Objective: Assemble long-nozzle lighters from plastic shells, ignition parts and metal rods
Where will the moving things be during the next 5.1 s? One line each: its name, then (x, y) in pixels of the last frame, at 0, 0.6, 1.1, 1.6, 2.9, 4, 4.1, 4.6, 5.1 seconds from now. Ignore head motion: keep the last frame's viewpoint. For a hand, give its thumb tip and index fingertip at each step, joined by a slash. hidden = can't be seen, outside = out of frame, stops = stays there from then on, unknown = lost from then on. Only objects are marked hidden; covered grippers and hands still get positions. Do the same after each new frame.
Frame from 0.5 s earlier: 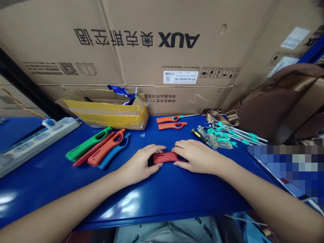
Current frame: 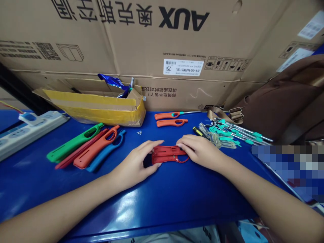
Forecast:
red lighter shell half (first): (170, 157) (170, 169) (173, 168) (173, 168) (166, 159) stops
teal plastic trigger: hidden hidden hidden hidden (204, 128) (192, 148) stops
small clear gas tank: hidden hidden hidden hidden hidden (203, 134) (196, 141) (194, 144) (194, 144)
left hand: (159, 162)/(165, 142) (156, 156)/(161, 142) (159, 166)/(172, 156) (152, 156)/(167, 152) (158, 165)/(167, 153) (160, 165)/(166, 155) stops
right hand: (179, 144)/(176, 148) (176, 159)/(178, 164) (184, 141)/(182, 141) (218, 129)/(216, 127) (207, 130)/(202, 127) (197, 134)/(200, 132) (193, 141)/(194, 140) (229, 130)/(225, 123) (236, 127)/(234, 124)

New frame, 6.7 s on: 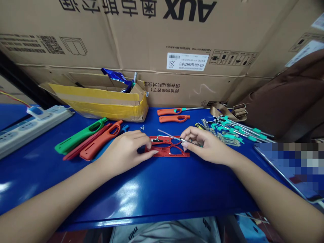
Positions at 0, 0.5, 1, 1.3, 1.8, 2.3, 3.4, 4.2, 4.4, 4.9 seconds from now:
metal nozzle rod with igniter and wires: (185, 141) (184, 144) (185, 147) (185, 147) (187, 149) (189, 151) (191, 157) (191, 157) (191, 157) (189, 154)
left hand: (156, 151)/(149, 151) (158, 153)/(161, 144) (159, 154)/(163, 150) (158, 150)/(161, 147) (159, 150)/(163, 148) (160, 151)/(166, 150) (163, 160)/(169, 148) (163, 162)/(169, 150) (163, 161)/(170, 150) (156, 156)/(167, 150)
right hand: (182, 144)/(180, 141) (182, 146)/(179, 149) (182, 148)/(174, 148) (183, 149)/(176, 150) (182, 151)/(177, 151) (188, 153)/(185, 155) (173, 152)/(168, 153) (175, 153)/(169, 155) (176, 155)/(169, 155) (194, 154)/(191, 153)

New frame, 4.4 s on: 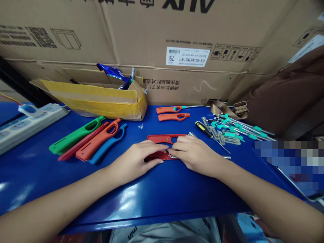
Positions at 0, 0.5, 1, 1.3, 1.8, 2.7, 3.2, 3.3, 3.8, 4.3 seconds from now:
metal nozzle rod with igniter and wires: (191, 156) (192, 152) (188, 149) (187, 150) (186, 153) (186, 155) (187, 155) (188, 155) stops
left hand: (162, 161)/(170, 149) (156, 156)/(166, 149) (156, 156)/(165, 149) (157, 156)/(165, 149) (157, 155)/(165, 149) (159, 155)/(168, 153) (167, 157)/(169, 157) (169, 156)/(170, 157) (172, 155)/(172, 155) (171, 153)/(173, 154)
right hand: (176, 154)/(169, 154) (194, 153)/(191, 152) (189, 150)/(180, 151) (190, 152)/(181, 152) (189, 154)/(181, 155) (180, 154)/(180, 154) (182, 156)/(179, 156) (182, 157)/(180, 158) (182, 158)/(182, 158) (180, 156)/(183, 154)

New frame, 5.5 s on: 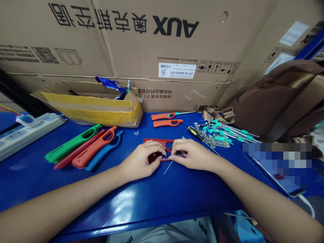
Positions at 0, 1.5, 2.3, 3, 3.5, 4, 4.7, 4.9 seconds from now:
red lighter shell half (first): (160, 156) (158, 158) (154, 165) (155, 164) (156, 162) (160, 160) stops
teal plastic trigger: hidden (177, 145) (164, 161) (163, 161) (165, 160) stops
left hand: (160, 157)/(168, 157) (156, 160)/(160, 156) (156, 167)/(162, 160) (155, 168)/(160, 161) (158, 166)/(162, 159) (158, 165)/(169, 158) (158, 164)/(169, 154) (158, 164)/(169, 154)
right hand: (171, 158)/(174, 160) (181, 148)/(182, 148) (170, 163)/(172, 166) (171, 164)/(169, 169) (167, 163)/(170, 162) (171, 154)/(174, 154) (172, 157)/(173, 159) (171, 156)/(173, 158)

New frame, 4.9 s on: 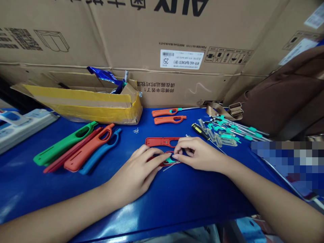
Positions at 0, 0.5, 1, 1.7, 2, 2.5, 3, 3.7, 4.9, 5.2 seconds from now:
small clear gas tank: (190, 139) (190, 139) (190, 139) (190, 139) (190, 139) (190, 139) (190, 139) (188, 136) (166, 151) (165, 151)
left hand: (160, 166)/(173, 155) (157, 167)/(173, 161) (157, 165)/(172, 159) (159, 165)/(170, 160) (159, 165)/(169, 161) (160, 167)/(169, 161) (160, 167)/(169, 163) (165, 164)/(172, 152) (161, 158)/(168, 152) (161, 159)/(169, 150)
right hand: (174, 157)/(177, 159) (181, 165)/(181, 161) (179, 156)/(180, 158) (177, 157)/(178, 158) (179, 165)/(176, 161) (177, 162)/(178, 165) (178, 161)/(178, 166) (187, 140)/(190, 139) (177, 141)/(173, 141) (173, 149)/(171, 148)

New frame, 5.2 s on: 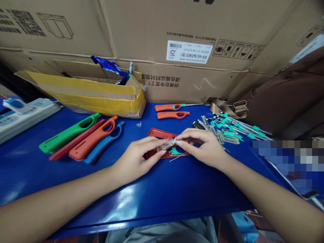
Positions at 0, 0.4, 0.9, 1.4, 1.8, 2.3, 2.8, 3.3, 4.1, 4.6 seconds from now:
small clear gas tank: (169, 144) (164, 139) (165, 141) (168, 144) stops
left hand: (164, 152)/(172, 143) (161, 148)/(166, 133) (161, 150)/(169, 138) (160, 151)/(171, 141) (160, 152)/(171, 142) (162, 152)/(172, 145) (162, 153)/(173, 147) (162, 153)/(173, 147) (161, 150)/(169, 144) (162, 150)/(170, 145)
right hand: (177, 143)/(175, 142) (179, 161)/(173, 158) (178, 149)/(179, 148) (176, 144)/(179, 146) (175, 144)/(178, 147) (174, 146)/(178, 148) (173, 147)/(176, 149) (172, 148)/(176, 150) (174, 143)/(175, 145) (174, 145)/(176, 147)

